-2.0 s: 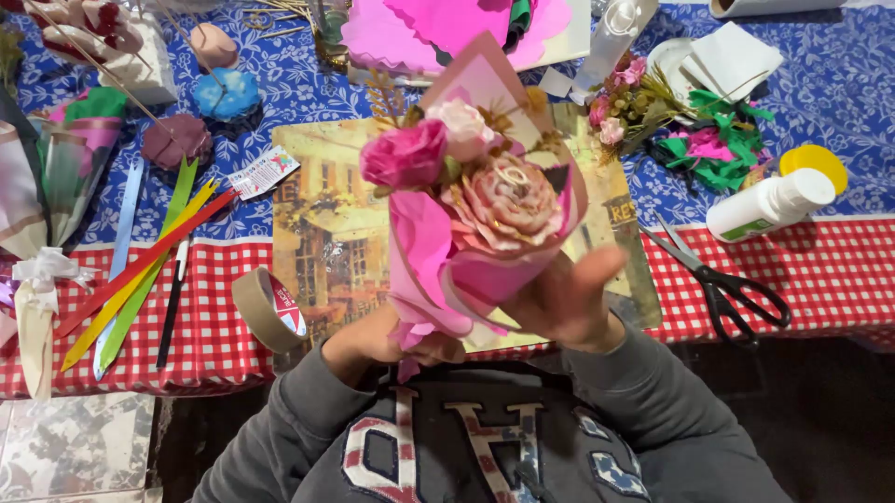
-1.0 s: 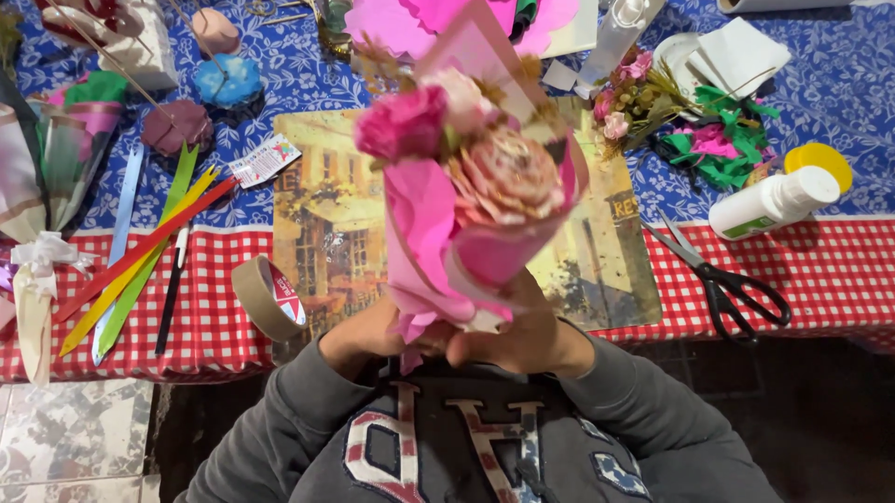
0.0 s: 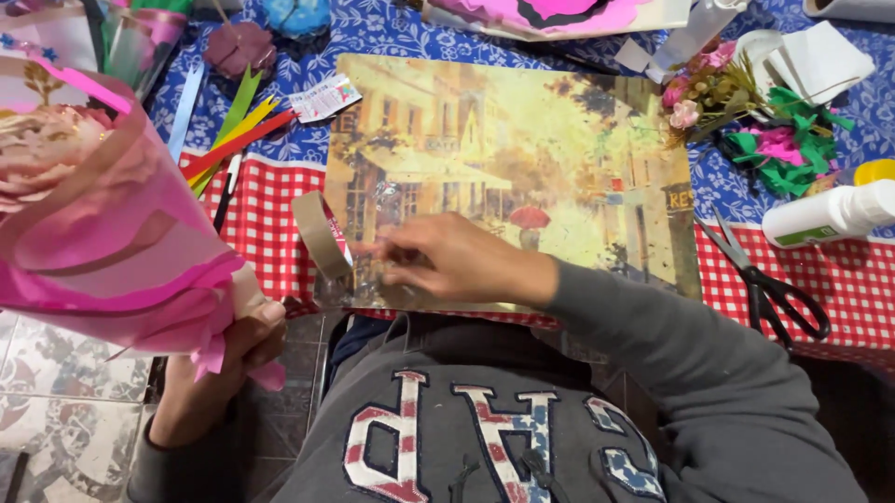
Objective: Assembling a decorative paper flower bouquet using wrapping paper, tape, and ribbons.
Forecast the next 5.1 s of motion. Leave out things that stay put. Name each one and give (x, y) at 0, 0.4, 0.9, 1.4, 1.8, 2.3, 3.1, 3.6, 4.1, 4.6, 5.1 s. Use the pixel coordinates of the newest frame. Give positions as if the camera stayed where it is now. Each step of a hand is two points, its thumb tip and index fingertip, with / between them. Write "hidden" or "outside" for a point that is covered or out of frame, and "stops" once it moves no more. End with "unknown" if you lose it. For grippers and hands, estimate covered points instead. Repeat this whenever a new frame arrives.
pink paper-wrapped flower bouquet: (105, 224) (113, 225) (155, 183) (261, 126) (281, 126) (337, 130) (361, 138) (359, 138) (345, 138) (335, 134) (336, 133)
roll of clear tape: (323, 236) (301, 274) (405, 201) (622, 103) (693, 75) (576, 100) (564, 101) (569, 93) stops
black-handled scissors: (757, 278) (757, 278) (757, 278) (757, 278) (757, 278) (757, 278) (757, 278) (761, 284) (655, 313) (573, 252) (572, 251)
left hand: (276, 306)/(264, 337) (287, 299)/(295, 314) (331, 287)/(338, 283) (436, 273)/(439, 215) (459, 252)/(448, 257) (467, 257)/(459, 262) (455, 252)/(449, 233) (454, 259)/(449, 243) (452, 256)/(448, 246) (451, 258)/(443, 253) (447, 255)/(439, 245)
right hand: (391, 281)/(385, 267) (347, 310)/(342, 291) (445, 261)/(425, 230) (582, 194)/(562, 137) (604, 178)/(593, 137) (597, 107)/(569, 108) (514, 159)/(562, 121) (762, 319)/(780, 282) (662, 323)/(629, 298) (603, 269)/(563, 296) (573, 270)/(575, 293)

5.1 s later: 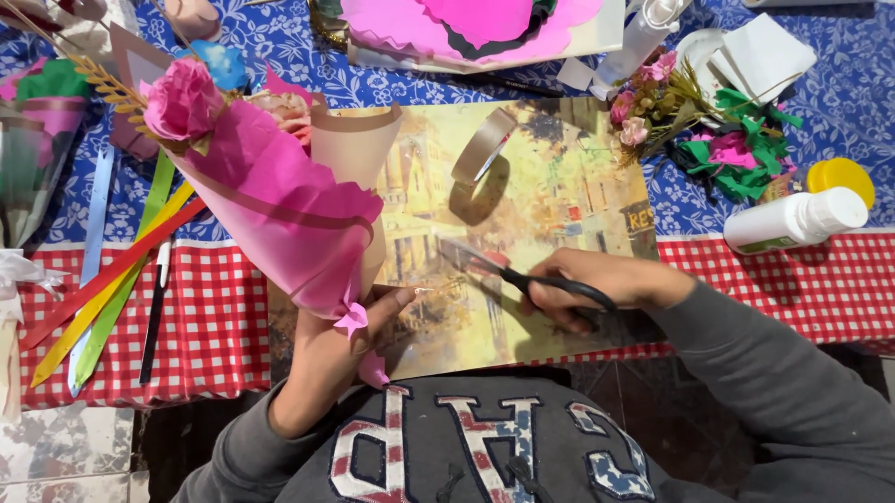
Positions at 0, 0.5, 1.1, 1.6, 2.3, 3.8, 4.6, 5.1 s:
pink paper-wrapped flower bouquet: (277, 189) (265, 188) (270, 188) (271, 195) (403, 123) (252, 139) outside outside
roll of clear tape: (484, 147) (484, 147) (494, 124) (475, 152) hidden (529, 124) stops
black-handled scissors: (524, 282) (600, 278) (616, 267) (644, 247) stops
left hand: (403, 297)/(396, 286) (386, 297)/(382, 299) (384, 300)/(378, 299) (377, 305)/(375, 292) (435, 302)/(440, 256) (475, 273)/(496, 235) (463, 58)/(469, 73) (451, 66)/(464, 78)
right hand: (531, 298)/(538, 316) (618, 330)/(598, 268) (462, 145)/(508, 78) (448, 198)/(490, 107) (480, 254)/(416, 236) (654, 223)/(654, 208) (441, 213)/(535, 134) (446, 203)/(516, 159)

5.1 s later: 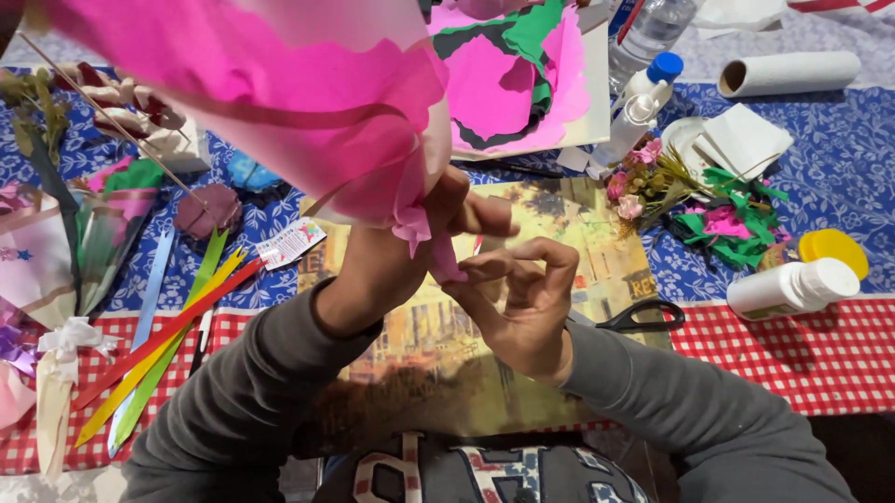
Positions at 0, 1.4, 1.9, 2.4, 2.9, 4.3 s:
pink paper-wrapped flower bouquet: (308, 98) (346, 115) (347, 133) (332, 117) (391, 114) (473, 128)
left hand: (451, 192)/(463, 197) (484, 214)/(523, 197) (494, 243)/(514, 223) (476, 211)/(511, 204) (496, 251)/(506, 221) (462, 300)/(496, 287)
right hand: (455, 289)/(511, 253) (496, 328)/(502, 312) (493, 262)/(504, 231) (521, 312)/(529, 262) (459, 266)/(567, 195) (491, 214)/(593, 148)

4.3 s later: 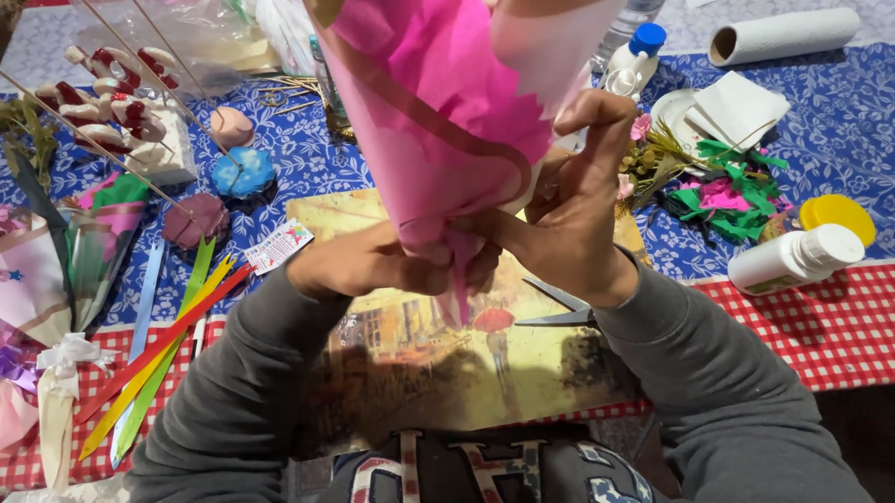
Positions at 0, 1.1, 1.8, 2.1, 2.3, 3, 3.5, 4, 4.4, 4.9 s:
pink paper-wrapped flower bouquet: (441, 112) (307, 126) (377, 120) (377, 121) (385, 121) (376, 144) (348, 129) (345, 136) (329, 132) (307, 142)
left hand: (442, 292)/(479, 276) (397, 198)/(407, 221) (439, 234)/(447, 212) (436, 237)/(444, 219) (437, 233)/(445, 213) (441, 258)/(449, 232) (431, 250)/(441, 215) (430, 260)/(440, 218) (419, 255)/(428, 216) (438, 261)/(445, 227)
right hand: (469, 201)/(566, 125) (564, 178)/(547, 137) (454, 257)/(454, 245) (447, 250)/(447, 235) (441, 255)/(438, 237) (467, 260)/(447, 245) (486, 238)/(465, 223) (511, 221)/(498, 200) (491, 223)/(494, 200) (464, 197)/(458, 183)

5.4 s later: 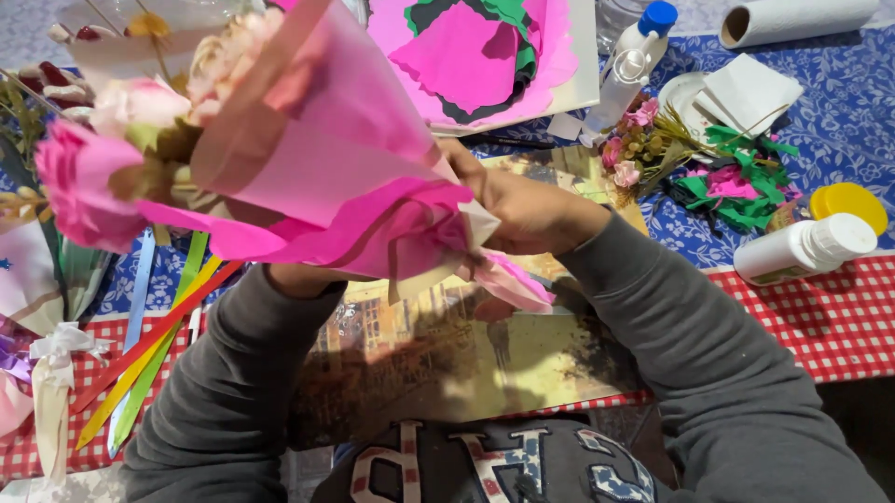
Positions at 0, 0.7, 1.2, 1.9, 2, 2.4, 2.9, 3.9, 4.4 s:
pink paper-wrapped flower bouquet: (301, 168) (339, 159) (229, 114) (260, 106) (260, 106) (258, 113) (250, 154) (281, 169) (309, 161)
left hand: (441, 254)/(449, 207) (462, 263)/(474, 258) (414, 179)/(407, 155) (450, 182)/(444, 170) (454, 178)/(436, 164) (450, 187)/(444, 159) (432, 191)/(429, 160) (362, 287)/(369, 262) (358, 317)/(369, 289)
right hand: (454, 233)/(416, 172) (425, 319)/(394, 330) (431, 298)/(416, 293) (441, 224)/(444, 224) (446, 216)/(451, 218) (446, 215)/(453, 221) (483, 183)/(489, 180) (460, 199)/(448, 194) (467, 234)/(424, 222)

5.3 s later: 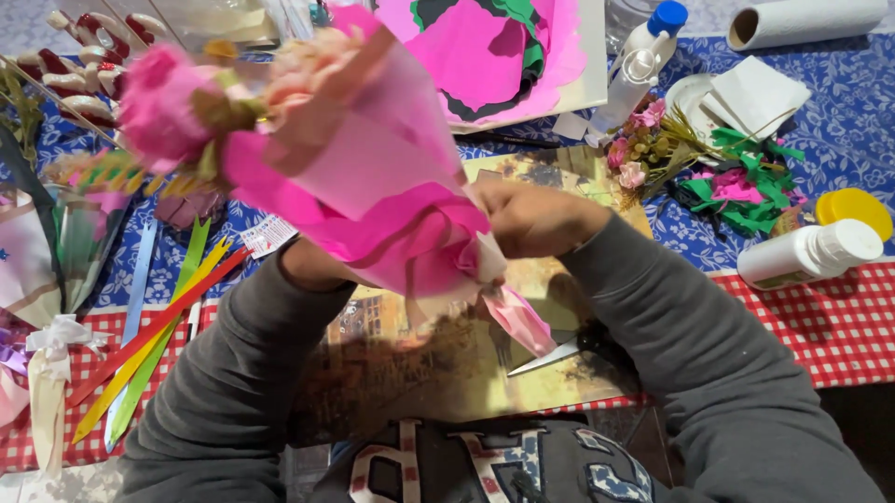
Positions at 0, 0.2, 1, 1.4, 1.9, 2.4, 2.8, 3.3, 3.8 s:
pink paper-wrapped flower bouquet: (350, 175) (312, 168) (475, 125) (482, 85) (426, 103) (440, 136) (481, 241) (476, 294) (485, 273)
left hand: (414, 224)/(439, 188) (411, 212)/(441, 175) (433, 240)/(454, 182) (459, 229)/(466, 203) (407, 236)/(420, 189) (422, 273)/(427, 256) (424, 334)/(444, 300) (429, 349)/(461, 322) (405, 352)/(436, 331)
right hand: (465, 240)/(447, 256) (474, 249)/(468, 261) (448, 267)/(428, 258) (452, 197)/(441, 200) (441, 234)/(428, 226) (568, 217)/(603, 154) (533, 329)/(518, 329) (491, 296)/(485, 276) (559, 254)/(570, 207)

